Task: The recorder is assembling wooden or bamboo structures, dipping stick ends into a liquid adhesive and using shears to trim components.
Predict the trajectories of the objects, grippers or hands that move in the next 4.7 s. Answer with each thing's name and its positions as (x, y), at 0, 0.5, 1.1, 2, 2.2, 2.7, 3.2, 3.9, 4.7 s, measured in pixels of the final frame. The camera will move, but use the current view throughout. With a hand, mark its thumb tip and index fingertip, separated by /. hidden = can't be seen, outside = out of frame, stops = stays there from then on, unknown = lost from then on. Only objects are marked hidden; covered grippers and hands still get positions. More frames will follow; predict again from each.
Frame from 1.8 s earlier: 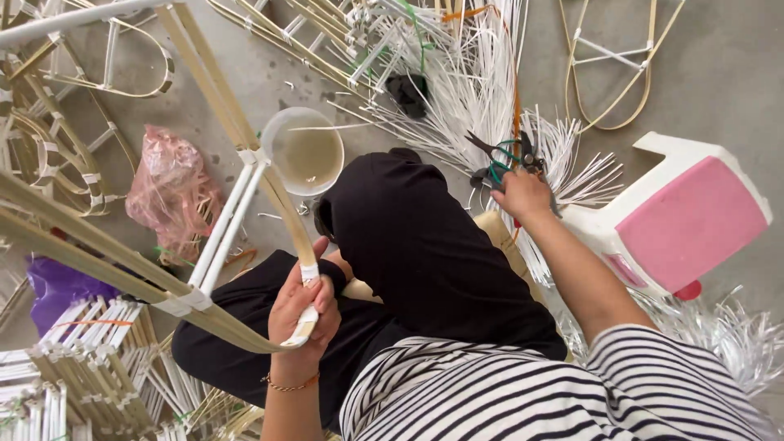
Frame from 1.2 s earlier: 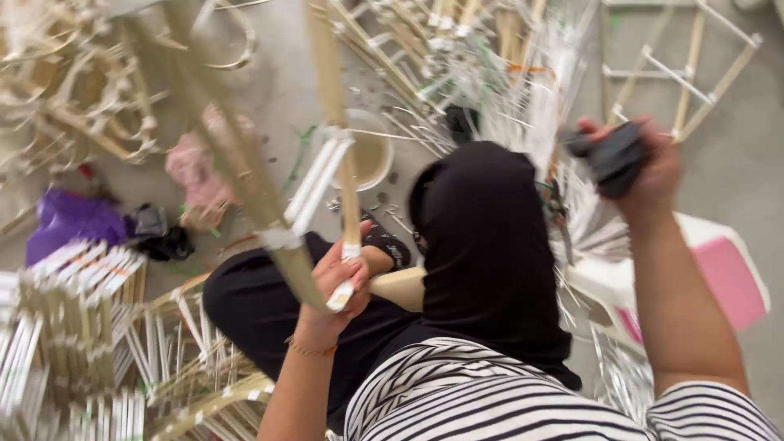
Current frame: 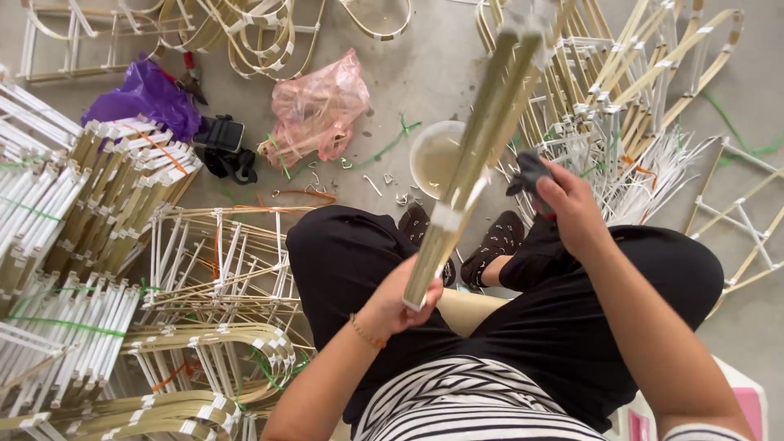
U-shaped bamboo frame with white rungs: (480, 153) (522, 164) (506, 177) (450, 250) (445, 241) (455, 209) (478, 227) (464, 219) (524, 178)
dark gray cloth: (530, 178) (543, 194) (484, 181) (477, 245) (475, 259) (525, 210) (523, 205) (520, 199) (484, 191)
left hand: (435, 271)/(443, 257) (438, 259)/(462, 262) (437, 274)/(449, 281) (436, 259)/(448, 276) (443, 272)/(452, 282) (356, 234)/(366, 218) (450, 255)/(459, 268) (448, 262)/(458, 274) (443, 269)/(453, 263)
right hand: (527, 192)/(517, 173) (496, 228)/(498, 200) (485, 233)/(473, 215) (502, 216)/(487, 197) (491, 228)/(475, 211) (547, 197)/(509, 201) (509, 237)/(501, 206) (505, 222)/(504, 195) (483, 236)/(483, 210)

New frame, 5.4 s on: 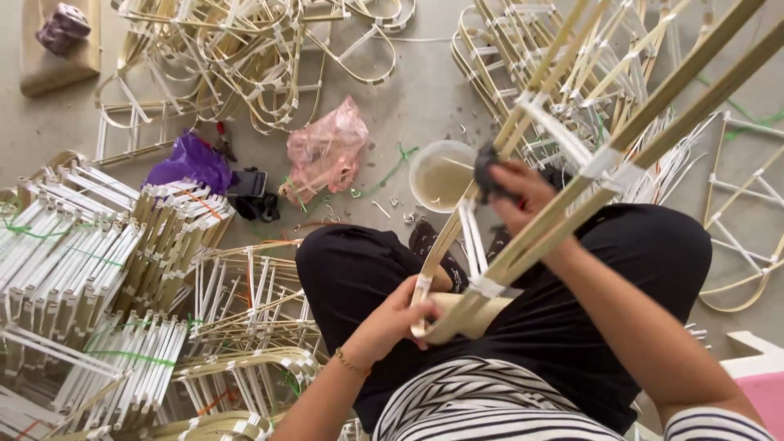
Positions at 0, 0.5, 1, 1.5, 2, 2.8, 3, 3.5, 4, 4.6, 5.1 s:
U-shaped bamboo frame with white rungs: (564, 153) (504, 126) (497, 129) (520, 136) (458, 137) (402, 143) (420, 138) (478, 179) (478, 177) (479, 233) (459, 222)
dark gray cloth: (490, 174) (467, 244) (455, 278) (475, 215) (462, 264) (678, 241) (652, 281) hidden hidden hidden hidden
left hand: (428, 296)/(437, 278) (429, 284)/(438, 270) (438, 294)/(447, 276) (406, 271)/(408, 242) (450, 287)/(449, 269) (436, 286)/(455, 263) (445, 291)/(467, 268) (467, 325)/(500, 306) (411, 225)/(398, 197) (410, 250)/(408, 241) (362, 221)/(398, 220)
right hand: (486, 207)/(478, 177) (471, 254)/(462, 244) (474, 264)/(472, 264) (491, 230)/(479, 210) (486, 275)/(470, 261) (654, 268)/(676, 233) (643, 286)/(661, 265) (574, 206)/(578, 155) (535, 216)/(522, 210) (583, 169)/(577, 132) (526, 144)/(512, 130)

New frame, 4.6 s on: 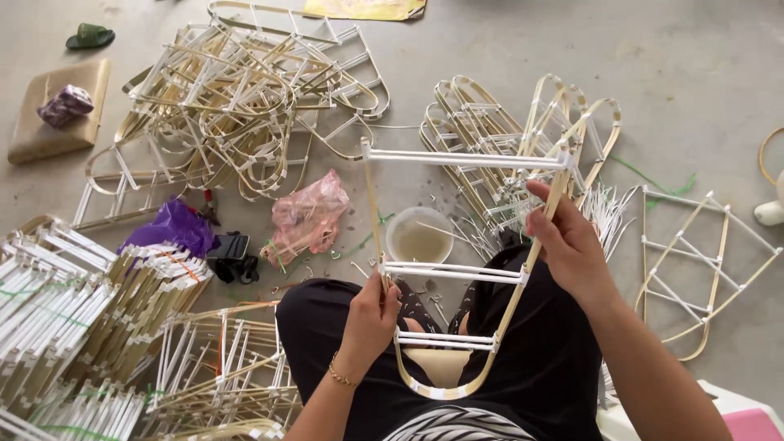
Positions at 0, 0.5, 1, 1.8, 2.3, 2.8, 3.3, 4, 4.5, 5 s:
U-shaped bamboo frame with white rungs: (456, 267) (439, 261) (430, 252) (411, 244) (405, 226) (434, 180) hidden hidden hidden hidden
U-shaped bamboo frame with white rungs: (582, 147) (582, 147) (582, 147) (582, 147) (582, 147) (582, 147) (582, 147) (638, 154) (562, 162) (462, 173)
left hand: (395, 283)/(393, 276) (352, 258)/(383, 259) (372, 237)/(383, 236) (346, 233)/(362, 225) (358, 243)/(376, 256) (376, 257)/(379, 247) (350, 220)/(351, 214) (413, 273)/(406, 260) (407, 183)/(373, 151) (362, 210)/(358, 198)
right hand: (537, 213)/(531, 185) (493, 196)/(482, 185) (477, 187)/(469, 176) (453, 216)/(455, 189) (427, 198)/(415, 197) (483, 180)/(474, 171) (508, 176)/(498, 161) (626, 152)/(639, 144) unknown

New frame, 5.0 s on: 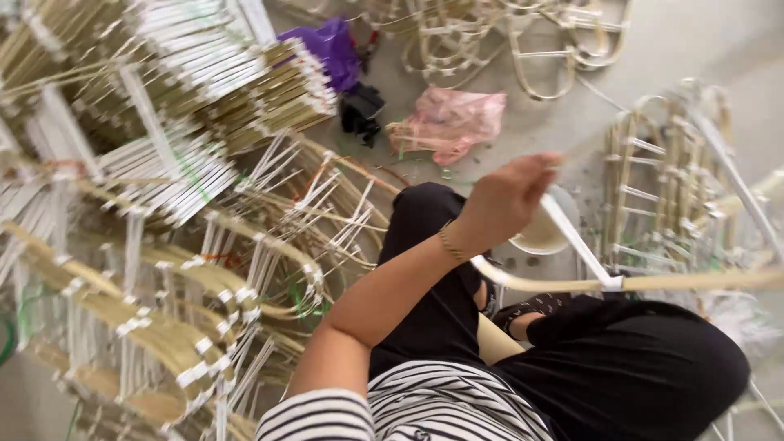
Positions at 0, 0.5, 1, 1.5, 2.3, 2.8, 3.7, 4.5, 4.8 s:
U-shaped bamboo frame with white rungs: (662, 208) (677, 163) (615, 159) (744, 222) (572, 267) (608, 205) (696, 254) (606, 307) (611, 303)
left hand: (554, 176)/(559, 160) (531, 207)/(549, 188) (527, 208)/(551, 188) (564, 294)/(586, 232) (530, 284)/(552, 256) (492, 228)/(515, 207) (507, 288)/(519, 254) (508, 243)/(524, 224) (513, 240)/(526, 230)
right hand: (733, 339)/(734, 288) (622, 299)/(624, 270) (595, 332)/(623, 314) (663, 321)/(684, 287) (575, 253)/(595, 203) (593, 329)/(648, 274) (738, 289)/(747, 245) (732, 368)/(729, 326) (719, 369)/(719, 325)

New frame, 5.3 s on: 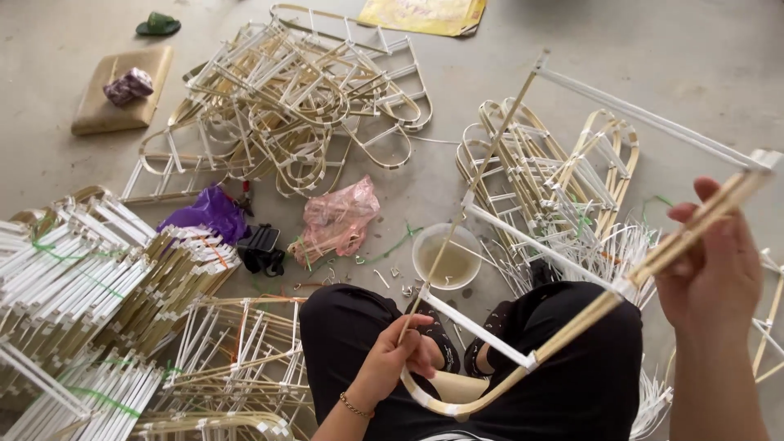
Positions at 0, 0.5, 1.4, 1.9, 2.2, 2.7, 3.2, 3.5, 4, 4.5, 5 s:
U-shaped bamboo frame with white rungs: (551, 251) (341, 95) stops
U-shaped bamboo frame with white rungs: (606, 184) (606, 184) (646, 212) (624, 335) (644, 362) (504, 228) (484, 229) (495, 232) (537, 254) (550, 266) (522, 254)
left hand: (419, 331)/(432, 322) (325, 187)/(338, 189) (450, 349)/(445, 332) (467, 295)/(433, 238) (457, 322)/(466, 299) (429, 297)/(432, 306) (429, 301)/(441, 292) (425, 299)/(445, 285) (457, 358)/(458, 335) (463, 371)/(460, 347) (433, 343)/(444, 338)
right hand: (725, 227)/(699, 207) (628, 285)/(624, 267) (638, 235)/(647, 237) (716, 435)/(691, 390) unknown

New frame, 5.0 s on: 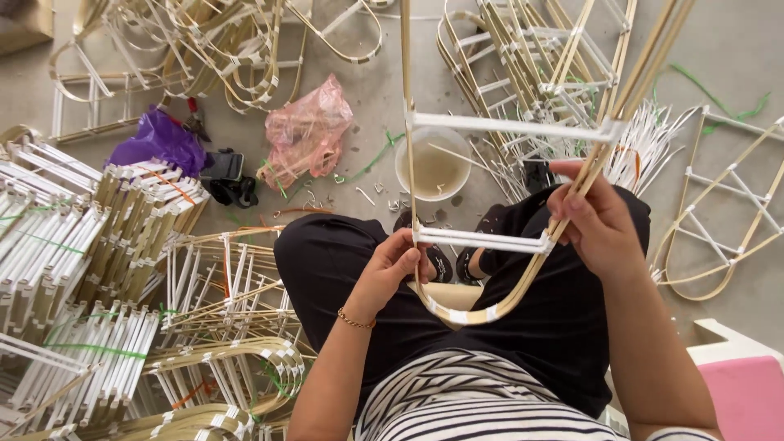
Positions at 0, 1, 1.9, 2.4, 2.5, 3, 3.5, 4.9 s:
U-shaped bamboo frame with white rungs: (514, 135) (483, 181) (376, 172) (389, 224) (410, 229) (413, 236) (436, 239) (462, 157)
dark gray cloth: hidden hidden (650, 274) (603, 252) (624, 242) (459, 183) (456, 143) (516, 147)
left hand: (416, 250)/(427, 242) (390, 189)/(405, 171) (411, 179)/(424, 186) (442, 222)/(449, 238) (449, 223)/(455, 240) (438, 229)/(443, 243) (439, 246)/(443, 246) (441, 239)/(450, 231)
right hand: (572, 195)/(556, 165) (528, 247)/(518, 221) (671, 229)/(663, 210) (600, 253)/(609, 260) (625, 245)/(633, 247) (447, 189)/(452, 177) (442, 159)/(460, 141) (518, 133)/(514, 120)

